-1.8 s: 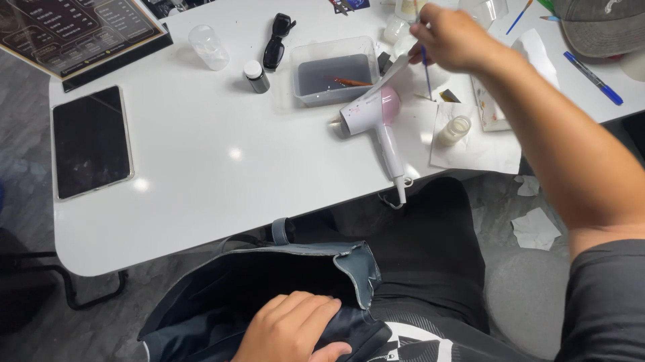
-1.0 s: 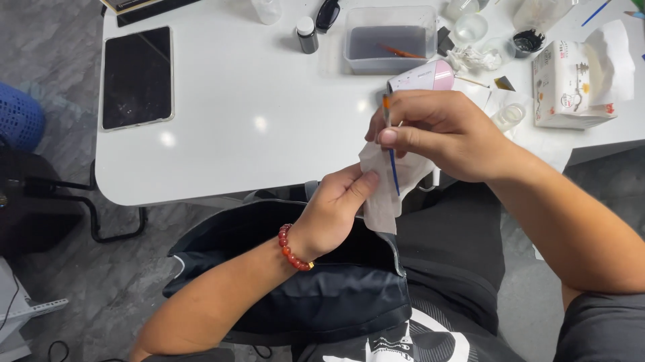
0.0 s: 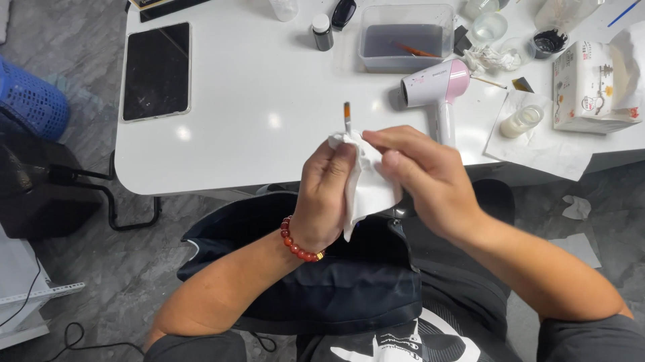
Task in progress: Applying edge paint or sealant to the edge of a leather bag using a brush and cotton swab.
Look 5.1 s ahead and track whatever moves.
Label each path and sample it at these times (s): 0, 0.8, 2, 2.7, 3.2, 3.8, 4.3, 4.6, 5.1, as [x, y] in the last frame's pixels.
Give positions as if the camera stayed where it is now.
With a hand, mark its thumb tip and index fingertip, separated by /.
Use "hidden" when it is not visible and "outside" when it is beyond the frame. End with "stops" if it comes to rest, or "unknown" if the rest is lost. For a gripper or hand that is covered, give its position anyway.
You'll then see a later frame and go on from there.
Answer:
blue-handled paintbrush: [350, 146] [356, 151] [332, 137] [386, 170] [395, 178] [393, 160] [368, 177] [366, 165] [387, 181]
white tissue: [365, 181] [353, 170] [369, 144] [385, 183] [383, 184] [408, 149] [381, 191] [376, 178] [395, 193]
left hand: [345, 147]/[370, 148] [344, 142]/[351, 142] [331, 132]/[344, 133] [361, 153]/[377, 155] [360, 152]/[367, 150] [374, 160]/[395, 144] [371, 169]/[384, 174] [382, 168]/[375, 140] [382, 177]/[392, 170]
right hand: [387, 161]/[368, 140] [371, 160]/[367, 149] [457, 195]/[471, 176] [412, 188]/[417, 165] [431, 195]/[430, 188] [416, 188]/[411, 179] [418, 166]/[404, 148] [388, 182]/[371, 166] [400, 179]/[376, 182]

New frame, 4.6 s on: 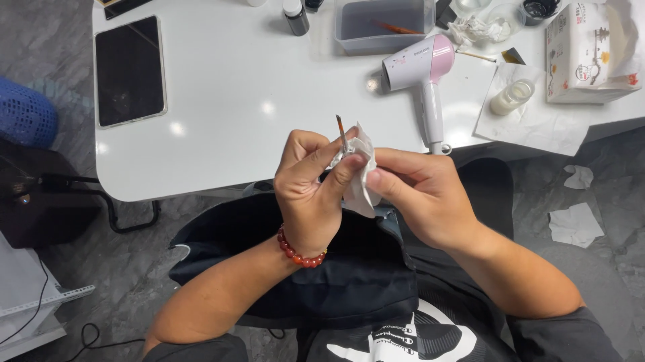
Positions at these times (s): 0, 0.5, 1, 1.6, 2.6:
blue-handled paintbrush: [348, 161] [371, 177] [353, 165] [327, 141] [326, 144]
white tissue: [361, 173] [381, 188] [389, 193] [507, 107] [464, 32]
left hand: [364, 163]/[355, 134] [363, 174]/[374, 166] [327, 156]/[334, 148] [289, 131]/[295, 130] [288, 132]/[297, 130]
right hand: [373, 177]/[355, 160] [385, 174]/[362, 177] [393, 188]/[385, 200] [530, 90]/[498, 105] [454, 47]/[461, 25]

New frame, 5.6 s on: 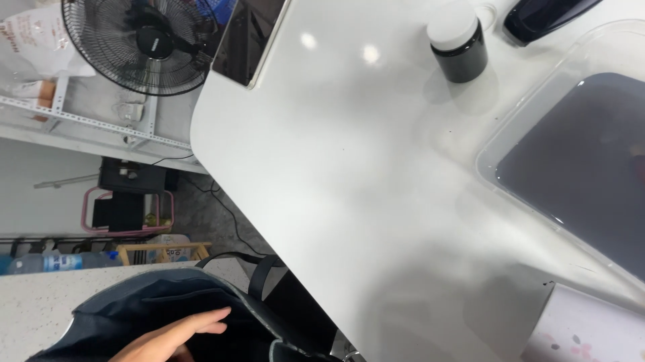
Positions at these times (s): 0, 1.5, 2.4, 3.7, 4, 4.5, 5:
left hand: outside/[221, 308] outside/[188, 303] outside outside outside outside outside
right hand: [403, 235]/[400, 222] outside outside outside outside outside outside

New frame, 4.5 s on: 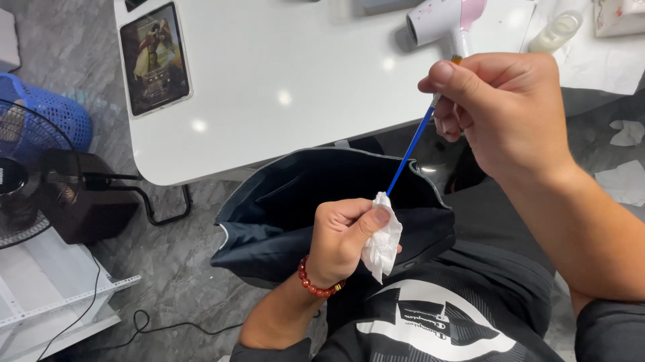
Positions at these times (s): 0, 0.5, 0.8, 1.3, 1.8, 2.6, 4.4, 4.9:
blue-handled paintbrush: [421, 128] [424, 122] [364, 225] [553, 27] [520, 26] outside [601, 27] [605, 27]
white tissue: [381, 239] [373, 233] [347, 212] [539, 13] [493, 24] stops
blue-grey leather bag: [328, 216] [328, 216] [328, 216] [291, 250] [298, 264] [328, 229] hidden [334, 212]
left hand: [384, 212]/[394, 226] [370, 204]/[383, 221] [330, 189]/[352, 180] [379, 248]/[361, 224] [395, 278]/[382, 227] [438, 248]/[433, 192] unknown
right hand: [441, 67]/[427, 86] [434, 103]/[423, 119] [353, 222]/[354, 224] outside outside outside [578, 14]/[584, 32] [587, 14]/[592, 34]

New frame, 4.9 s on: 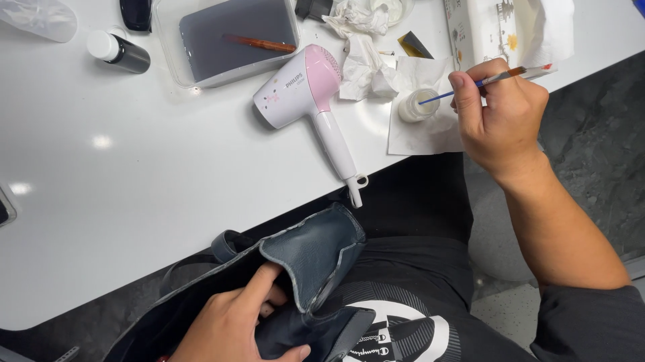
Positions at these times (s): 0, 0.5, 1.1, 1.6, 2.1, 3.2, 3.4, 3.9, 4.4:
blue-handled paintbrush: [475, 84] [505, 85] [501, 93] [534, 88] [495, 218] [443, 273] [441, 272] [451, 272] [444, 286]
blue-grey leather bag: [257, 297] [253, 306] [255, 306] [253, 309] [235, 350] outside stops
left hand: [304, 347]/[279, 252] [312, 352]/[274, 248] [314, 349]/[280, 245] [317, 353]/[281, 247] [312, 332]/[304, 253] outside/[295, 282] stops
right hand: [456, 71]/[464, 89] [494, 65]/[491, 86] [479, 73]/[487, 93] [545, 65]/[525, 89] [552, 200]/[512, 211] [492, 264]/[455, 252] [486, 254]/[454, 252] [490, 242]/[462, 250] [471, 253]/[451, 264]

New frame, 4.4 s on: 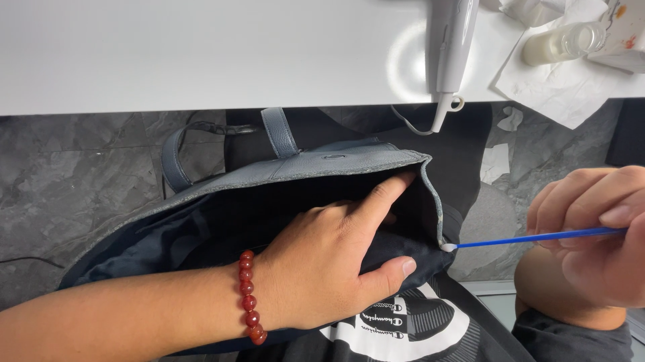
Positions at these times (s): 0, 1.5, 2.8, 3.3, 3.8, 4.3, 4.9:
blue-handled paintbrush: [569, 234] [566, 215] [568, 198] [570, 198] [570, 194] [571, 195] [574, 186]
right hand: [632, 204]/[606, 210] [640, 182]/[605, 189] outside/[608, 175] outside/[611, 177] outside/[601, 168] outside/[608, 168] outside/[604, 162]

